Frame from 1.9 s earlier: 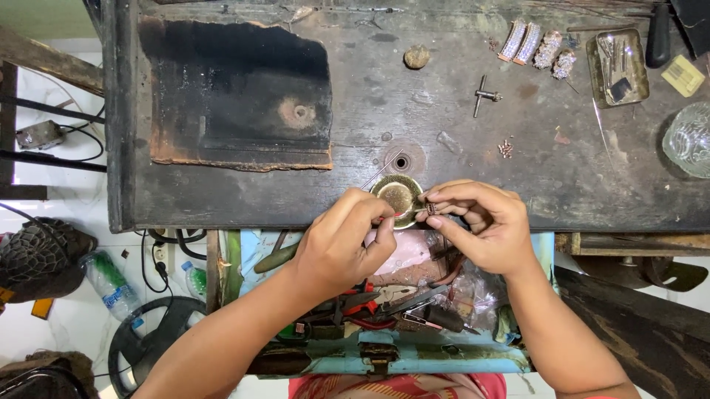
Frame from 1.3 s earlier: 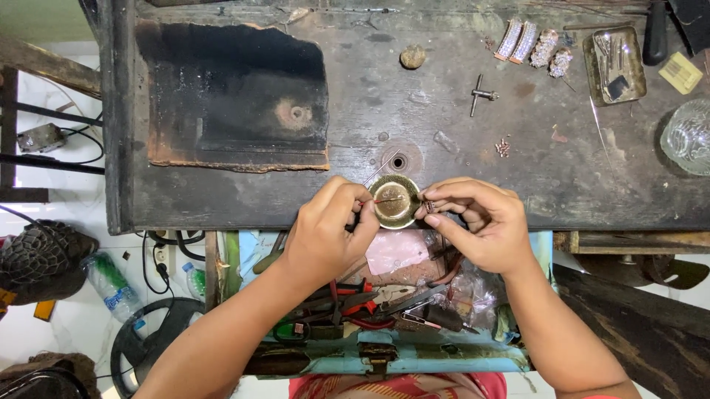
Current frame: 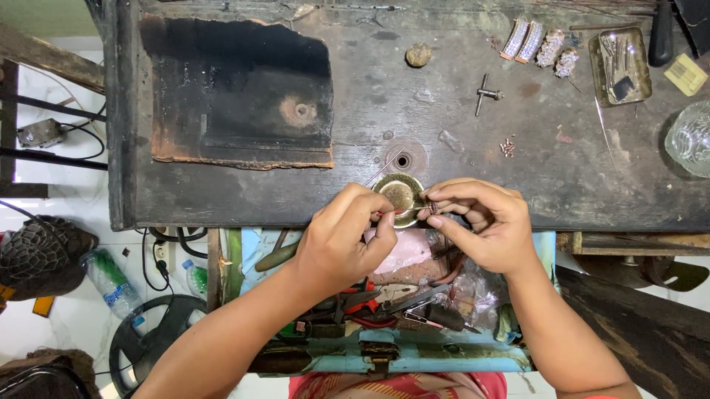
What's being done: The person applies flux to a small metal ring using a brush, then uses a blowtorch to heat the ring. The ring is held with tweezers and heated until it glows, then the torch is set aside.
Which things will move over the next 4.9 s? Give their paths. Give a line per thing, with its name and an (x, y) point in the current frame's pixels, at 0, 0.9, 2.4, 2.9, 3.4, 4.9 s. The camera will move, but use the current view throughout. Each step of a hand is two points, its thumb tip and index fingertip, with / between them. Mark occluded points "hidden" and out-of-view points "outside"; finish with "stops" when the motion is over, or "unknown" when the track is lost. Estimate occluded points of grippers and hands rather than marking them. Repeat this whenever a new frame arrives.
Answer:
thin red flux brush: (401, 212) (401, 211) (404, 216) (400, 207) (389, 203) (378, 206)
left hand: (387, 211)/(390, 213) (389, 212)/(391, 212) (391, 218)/(395, 220) (385, 212)/(389, 212) (375, 206)/(381, 207) (410, 278)/(410, 252)
right hand: (426, 218)/(432, 199) (429, 219)/(433, 198) (435, 215)/(435, 195) (434, 214)/(435, 193) (434, 216)/(438, 192) (305, 121)/(283, 96)

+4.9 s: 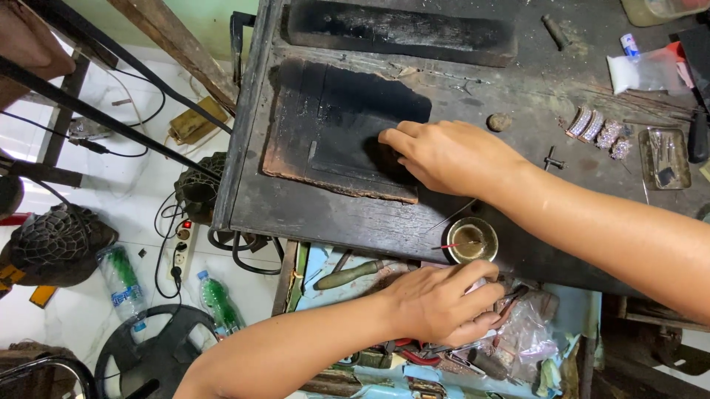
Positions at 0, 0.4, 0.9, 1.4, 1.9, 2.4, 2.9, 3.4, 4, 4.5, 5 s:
long-necked blowtorch: (236, 61) (236, 61) (236, 61) (236, 61) (236, 61) (236, 61) (236, 61) (236, 61) (236, 61) (241, 51) (141, 198)
light blue tool drawer: (430, 338) (430, 338) (430, 338) (438, 328) (441, 296) (431, 294) (436, 297) (449, 303) stops
left hand: (494, 315)/(495, 291) (500, 324)/(498, 300) (462, 390)/(460, 353) (388, 397)/(383, 389) (397, 341)/(392, 323) (19, 392)/outside outside (219, 118)/(209, 118) (193, 139)/(227, 138) (243, 171)/(214, 143) (169, 251)/(183, 264)
right hand: (404, 161)/(389, 138) (408, 160)/(389, 130) (566, 290)/(584, 267) (560, 366)/(582, 359) (546, 304)/(551, 306) (563, 295)/(569, 315) (561, 304)/(569, 307) (380, 352)/(386, 343) (398, 354)/(402, 334) (406, 366)/(406, 356) outside/(331, 372)

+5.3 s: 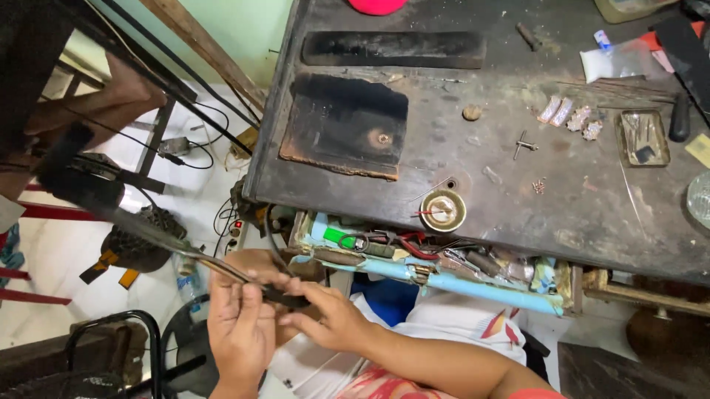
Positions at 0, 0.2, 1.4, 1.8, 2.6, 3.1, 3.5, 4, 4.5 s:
long-necked blowtorch: (183, 250) (217, 250) (449, 201) (443, 199) (416, 230) (404, 234) (399, 224) (339, 199) (344, 198)
green lighter: (341, 238) (341, 238) (336, 234) (292, 206) (396, 185) (384, 190) (340, 248) (347, 240) (347, 240)
left hand: (249, 287)/(251, 272) (296, 288)/(304, 282) (328, 241)/(320, 245) (305, 211)/(305, 197) (391, 172)/(403, 188) (376, 176)/(391, 189) (354, 246)/(344, 229) (333, 242)/(322, 216) (337, 248)/(338, 224)
right hand: (282, 321)/(285, 291) (319, 307)/(320, 314) (429, 265)/(419, 244) (428, 265)/(422, 238) (403, 295)/(424, 254) (399, 295)/(420, 252) (384, 284)/(409, 238) (383, 300)/(376, 252) (470, 236)/(468, 225)

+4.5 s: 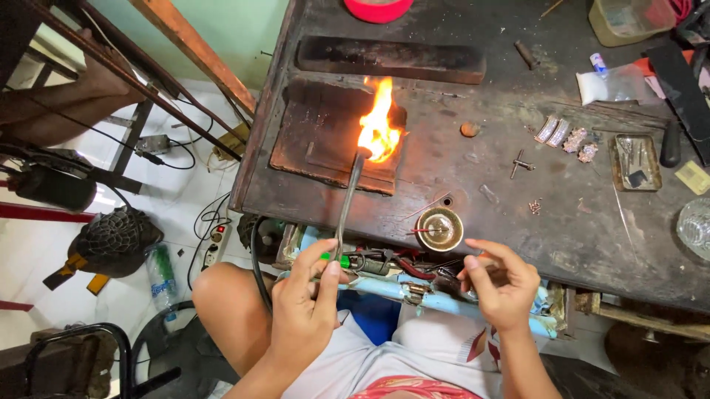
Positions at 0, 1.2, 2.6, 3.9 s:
long-necked blowtorch: (344, 218) (348, 209) stops
left hand: (334, 270)/(335, 243) (333, 254)/(335, 241) (335, 251)/(336, 239) (335, 248)/(337, 235)
right hand: (470, 257)/(468, 245) (476, 241)/(480, 233) stops

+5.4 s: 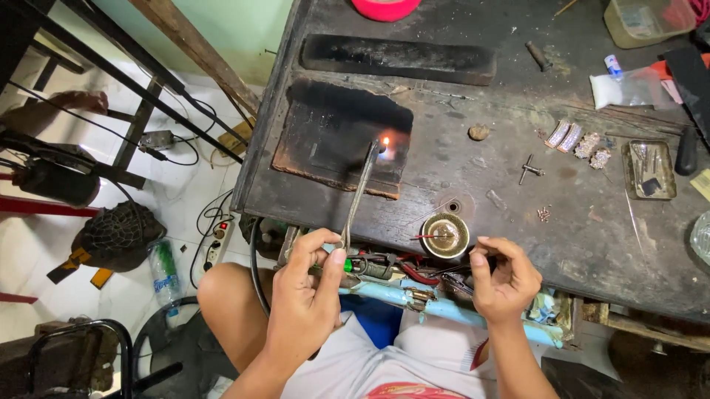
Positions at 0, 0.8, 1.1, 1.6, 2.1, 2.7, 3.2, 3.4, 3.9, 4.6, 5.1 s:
right hand: (479, 254)/(483, 243) (478, 254)/(482, 243) (477, 253)/(481, 242) (476, 255)/(480, 242) (477, 255)/(481, 242) (438, 289)/(432, 276) (320, 394)/(298, 355) outside/(303, 347) outside/(324, 327) (480, 256)/(486, 237) (472, 256)/(472, 245)

